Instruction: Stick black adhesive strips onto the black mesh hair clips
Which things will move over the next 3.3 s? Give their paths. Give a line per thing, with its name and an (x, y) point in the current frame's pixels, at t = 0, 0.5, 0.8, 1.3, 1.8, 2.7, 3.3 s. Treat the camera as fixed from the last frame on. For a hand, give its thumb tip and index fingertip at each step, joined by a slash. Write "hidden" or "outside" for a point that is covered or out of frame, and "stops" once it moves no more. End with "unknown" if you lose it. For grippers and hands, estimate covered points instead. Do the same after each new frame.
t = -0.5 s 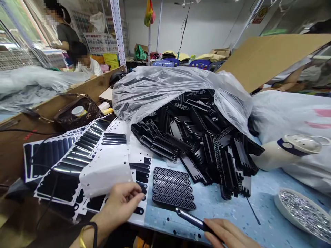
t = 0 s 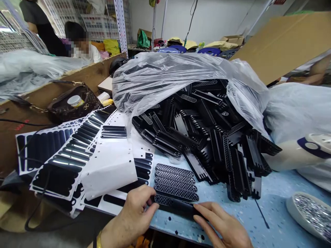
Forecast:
black adhesive strip: (177, 206) (174, 207) (171, 205) (169, 203) stops
left hand: (154, 204)/(158, 200) (158, 206)/(162, 202) (158, 207)/(163, 197) (159, 205)/(163, 197) (158, 205)/(162, 197) (153, 197)/(161, 199) (156, 195)/(158, 205)
right hand: (205, 215)/(192, 206) (198, 219)/(185, 209) (191, 215)/(179, 208) (188, 210)/(177, 205) (187, 211)/(177, 205) stops

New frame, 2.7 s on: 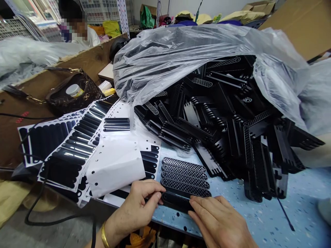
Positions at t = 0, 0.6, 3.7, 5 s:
black adhesive strip: (177, 199) (176, 200) (185, 196) (188, 212)
black mesh hair clip: (177, 200) (177, 200) (185, 199) (188, 215)
left hand: (160, 193)/(169, 195) (163, 190)/(165, 201) (177, 192)/(169, 196) (164, 199)/(168, 197)
right hand: (197, 209)/(185, 203) (195, 208)/(185, 202) (200, 192)/(200, 193) (263, 228)/(246, 215)

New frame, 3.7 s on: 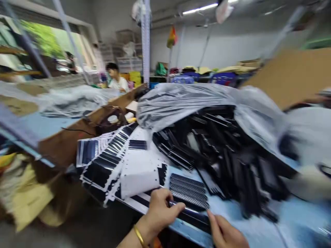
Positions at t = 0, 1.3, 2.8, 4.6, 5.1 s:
white backing sheet with black strips: (139, 169) (139, 169) (139, 169) (148, 182) (141, 198)
black adhesive strip: (190, 215) (191, 221) (205, 231) hidden (190, 215)
black adhesive strip: (138, 148) (138, 148) (138, 148) (150, 169) (143, 183)
black mesh hair clip: (190, 217) (191, 223) (205, 234) hidden (189, 217)
left hand: (183, 207)/(176, 209) (172, 207)/(176, 208) (197, 226)/(210, 226) (133, 200)/(140, 206) (126, 186)/(132, 191)
right hand: (203, 212)/(206, 219) (254, 245)/(247, 241) (216, 237)/(204, 226) unknown

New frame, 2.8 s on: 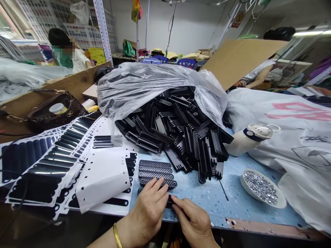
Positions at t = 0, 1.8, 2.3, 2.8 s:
white backing sheet with black strips: (103, 172) (111, 176) (102, 196) (100, 221)
black adhesive strip: (170, 200) hidden (157, 195) (157, 195)
black adhesive strip: (105, 147) (117, 160) (110, 177) (111, 197)
black mesh hair clip: (170, 203) hidden (157, 196) (157, 196)
left hand: (162, 201)/(173, 196) (91, 203)/(102, 205) (78, 190)/(91, 192) (88, 210)/(88, 216)

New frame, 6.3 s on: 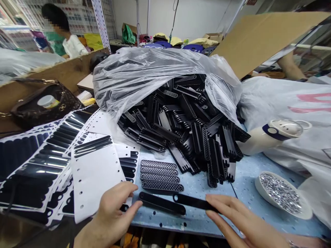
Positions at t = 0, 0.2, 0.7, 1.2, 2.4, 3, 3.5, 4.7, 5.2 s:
black adhesive strip: (195, 203) (176, 189) (175, 181) (162, 189) (158, 190) stops
left hand: (136, 197)/(139, 191) (141, 200)/(144, 198) (139, 188)/(142, 185) (141, 192)/(145, 185) (139, 197)/(141, 184) (139, 190)/(145, 185) stops
right hand: (208, 214)/(200, 200) (192, 192)/(186, 188) (184, 184)/(179, 184) (183, 190)/(176, 187) (175, 190)/(167, 186) (174, 187)/(166, 185) (174, 188)/(167, 187) (172, 187)/(166, 187) (172, 187)/(166, 188)

